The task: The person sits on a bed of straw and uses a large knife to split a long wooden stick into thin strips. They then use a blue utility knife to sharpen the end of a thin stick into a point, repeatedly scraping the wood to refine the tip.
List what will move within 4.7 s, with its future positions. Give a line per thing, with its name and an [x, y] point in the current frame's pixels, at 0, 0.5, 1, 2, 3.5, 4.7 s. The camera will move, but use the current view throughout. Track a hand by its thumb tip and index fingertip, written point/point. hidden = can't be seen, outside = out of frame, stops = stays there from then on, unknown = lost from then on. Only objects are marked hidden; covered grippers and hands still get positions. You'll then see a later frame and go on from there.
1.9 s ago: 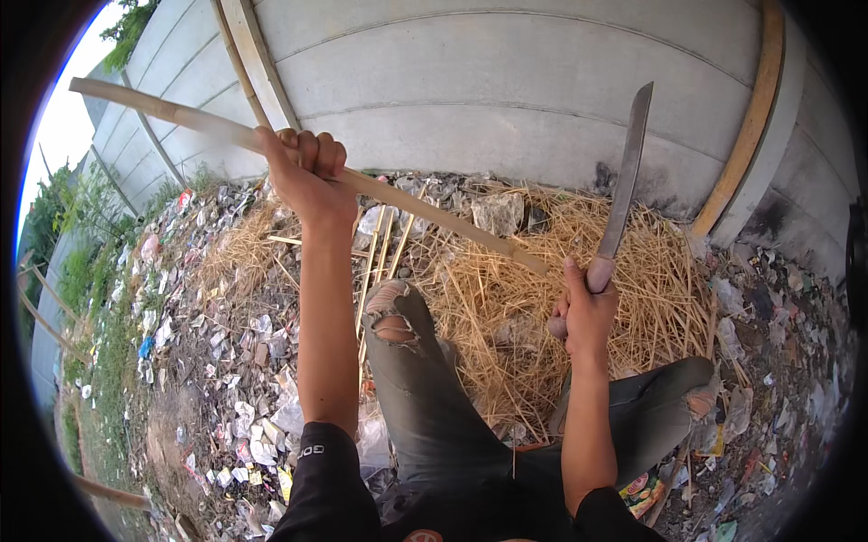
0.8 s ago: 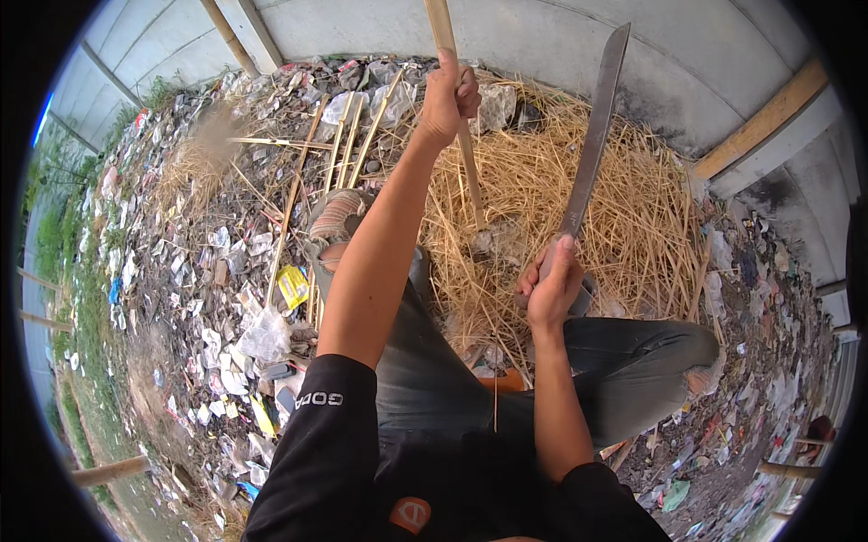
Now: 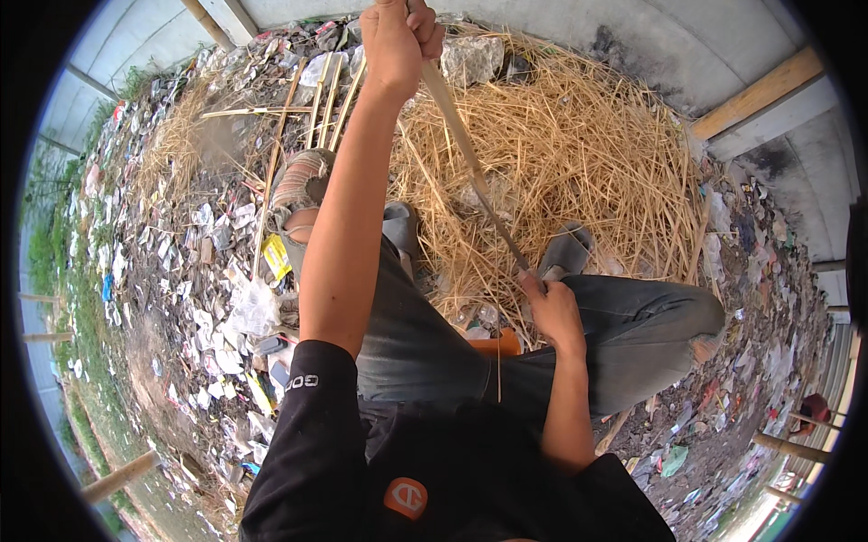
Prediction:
long bamboo strip: [418, 47] [410, 37] [441, 47] [457, 51] [140, 129] [429, 41]
machete with wooden handle: [505, 236] [532, 230] [625, 170] [607, 161] [548, 169] [635, 157]
left hand: outside/[406, 32] outside/[398, 31] outside/[437, 43] [442, 12]/[456, 62] [55, 190]/[90, 155] [435, 25]/[447, 54]
right hand: [523, 272]/[533, 297] [558, 267]/[570, 287] [613, 232]/[577, 260] [566, 233]/[534, 256] [519, 228]/[516, 253] [602, 248]/[566, 272]

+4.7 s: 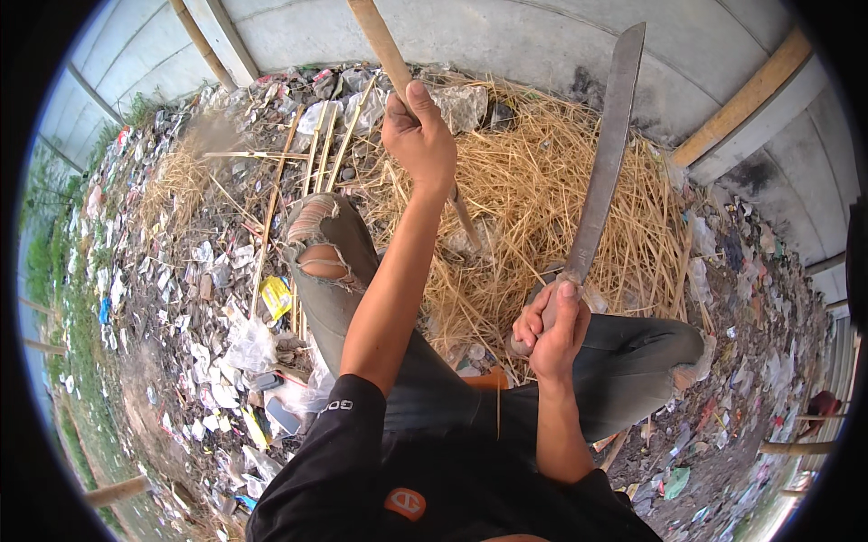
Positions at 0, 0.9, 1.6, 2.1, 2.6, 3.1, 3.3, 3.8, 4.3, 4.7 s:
long bamboo strip: [412, 102] [417, 103] [417, 95] [422, 98] [412, 99] [407, 101] [388, 109] [428, 100] [409, 101] [405, 117]
machete with wooden handle: [598, 196] [531, 189] [480, 280] [520, 227] [510, 242] [484, 253] [489, 253] [481, 224] [565, 145] [618, 176]
left hand: [417, 87]/[429, 112] [416, 81]/[429, 106] [412, 79]/[426, 102] [420, 76]/[433, 101] [410, 78]/[423, 103] [401, 86]/[421, 111] [384, 90]/[406, 117] [429, 86]/[444, 111] [406, 90]/[426, 114] [397, 104]/[420, 123]
right hand: [570, 282]/[540, 307] [506, 269]/[494, 294] [483, 311]/[484, 332] [501, 302]/[493, 321] [502, 290]/[498, 315] [482, 296]/[483, 315] [490, 279]/[488, 307] [484, 280]/[473, 298] [567, 208]/[525, 242] [571, 261]/[528, 274]

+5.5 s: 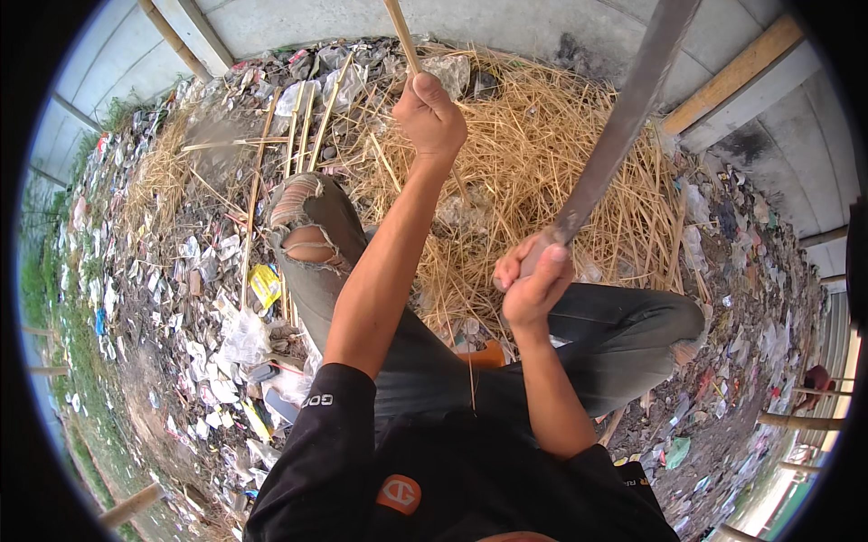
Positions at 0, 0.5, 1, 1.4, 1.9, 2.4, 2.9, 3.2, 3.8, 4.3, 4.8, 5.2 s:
long bamboo strip: [423, 92] [411, 71] [387, 101] [391, 92] [383, 90] [258, 97] [216, 178] [91, 236] [200, 221] [220, 200] [380, 211] [404, 227]
machete with wooden handle: [606, 156] [603, 163] [488, 218] [512, 160] [497, 199] [476, 206] [393, 155] [567, 163] [474, 180] stops
thin bamboo sliver: [472, 383] [472, 383] [472, 383] [472, 383] [472, 383] [472, 383] [472, 383] [472, 383] [484, 407] [739, 134] hidden hidden
left hand: [421, 73]/[439, 93] [408, 52]/[422, 69] [377, 86]/[400, 95] [383, 73]/[399, 86] [376, 69]/[394, 85] [201, 91]/[269, 88] [106, 258]/[135, 209] [73, 436]/[56, 388] [106, 363]/[109, 342] [110, 361]/[112, 330] [222, 266]/[240, 273] [302, 316]/[344, 328]
right hand: [539, 242]/[513, 264] [544, 239]/[513, 253] [488, 251]/[484, 269] [497, 222]/[486, 249] [483, 255]/[474, 273] [470, 249]/[474, 262] [446, 226]/[463, 239] [553, 194]/[540, 220] [446, 294]/[447, 288] [714, 168]/[718, 159] [554, 337]/[564, 332] [550, 360]/[560, 348]

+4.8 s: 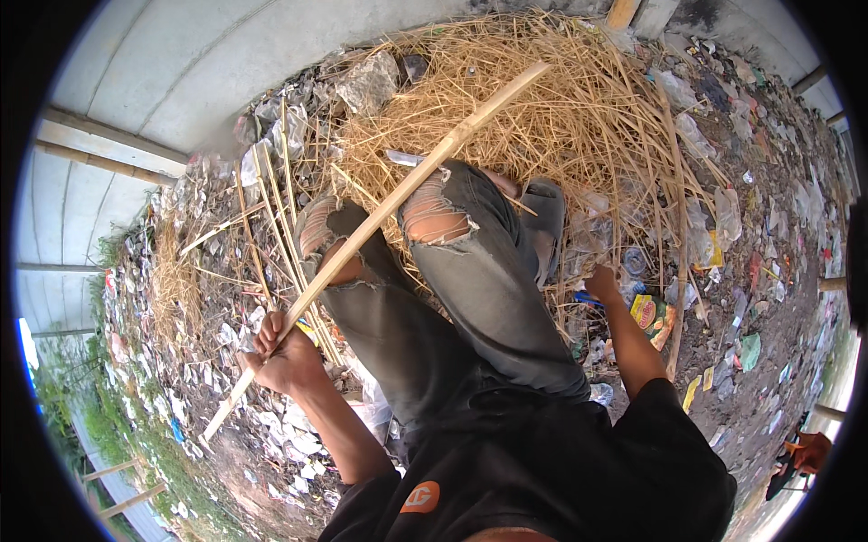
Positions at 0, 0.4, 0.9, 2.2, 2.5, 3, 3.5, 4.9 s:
long bamboo strip: [355, 241] [374, 252] [359, 274] [391, 126] [392, 132] [426, 151] [455, 96] [416, 126]
blue utility knife: [586, 297] [588, 295] [591, 287] [394, 86] [420, 105] [452, 58] [514, 11] [461, 56]
left hand: [244, 350]/[259, 350] [319, 368]/[357, 365] [365, 311]/[337, 291] [395, 173]/[406, 173] [387, 206]/[397, 204] [417, 219]/[425, 194] [441, 226]/[454, 207] [405, 237]/[404, 228]
right hand: [586, 281]/[595, 272] [591, 305]/[596, 289] [596, 293]/[603, 281] [377, 111]/[399, 98] [401, 129]/[418, 130] [420, 68]/[429, 82] [475, 10]/[480, 22] [459, 49]/[490, 83]

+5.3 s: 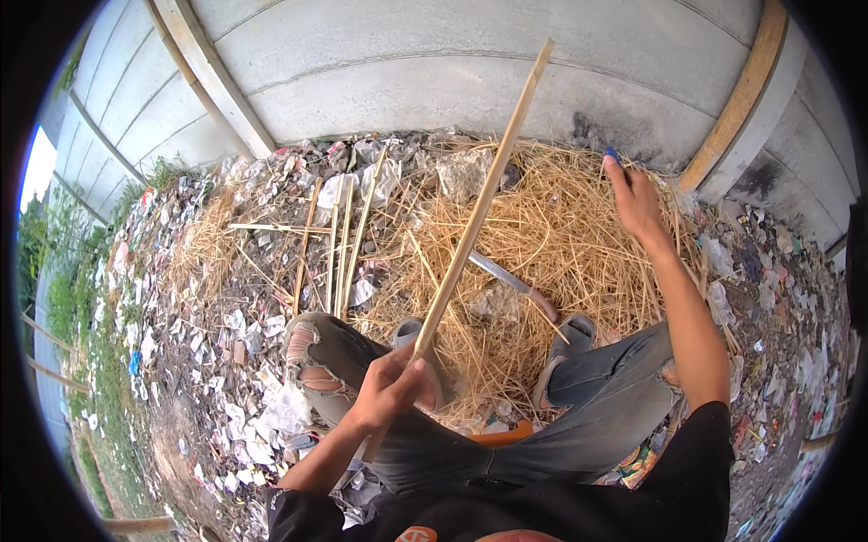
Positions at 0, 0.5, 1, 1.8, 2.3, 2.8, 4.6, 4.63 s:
long bamboo strip: [468, 240] [474, 209] [476, 239] [457, 221] [483, 214] [521, 298] [504, 315] [503, 317]
blue utility knife: [614, 161] [486, 292] [506, 234] [518, 264] [492, 285] [628, 153] [667, 143] [666, 147]
left hand: [423, 362]/[433, 347] [461, 303]/[457, 274] [453, 323]/[444, 294] [452, 322]/[448, 334] [465, 306]/[454, 298] [435, 435]/[430, 427] [425, 428]/[414, 420] [424, 434]/[412, 426]
right hand: [605, 165]/[616, 204] [469, 300]/[502, 305] [482, 256]/[527, 263] [503, 271]/[543, 285] [479, 301]/[518, 294] [615, 149]/[626, 190] [646, 135]/[650, 179] [657, 138]/[660, 181]

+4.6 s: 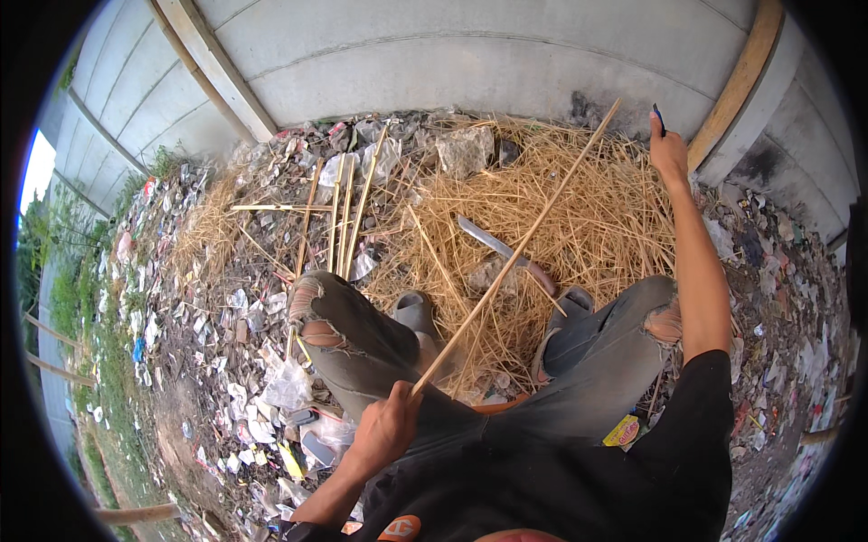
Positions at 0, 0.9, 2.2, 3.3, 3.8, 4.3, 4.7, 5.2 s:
long bamboo strip: [498, 280] [484, 218] [473, 207] [479, 209] [519, 205] [515, 203] [476, 223] [470, 240]
blue utility knife: [659, 122] [540, 162] [501, 240] [535, 174] [549, 177] [546, 190] [503, 246] [491, 246]
left hand: [419, 397]/[408, 389] [448, 300]/[436, 297] [465, 284]/[470, 296] [460, 333]/[450, 332] [480, 338]/[479, 332] [496, 262]/[510, 264] [471, 260]/[482, 268] [472, 257]/[478, 270]
right hand: [650, 113]/[655, 155] [530, 159]/[559, 190] [487, 248]/[526, 260] [512, 190]/[525, 198] [518, 191]/[526, 208] [511, 202]/[517, 212] [507, 256]/[520, 261] [516, 248]/[523, 247]

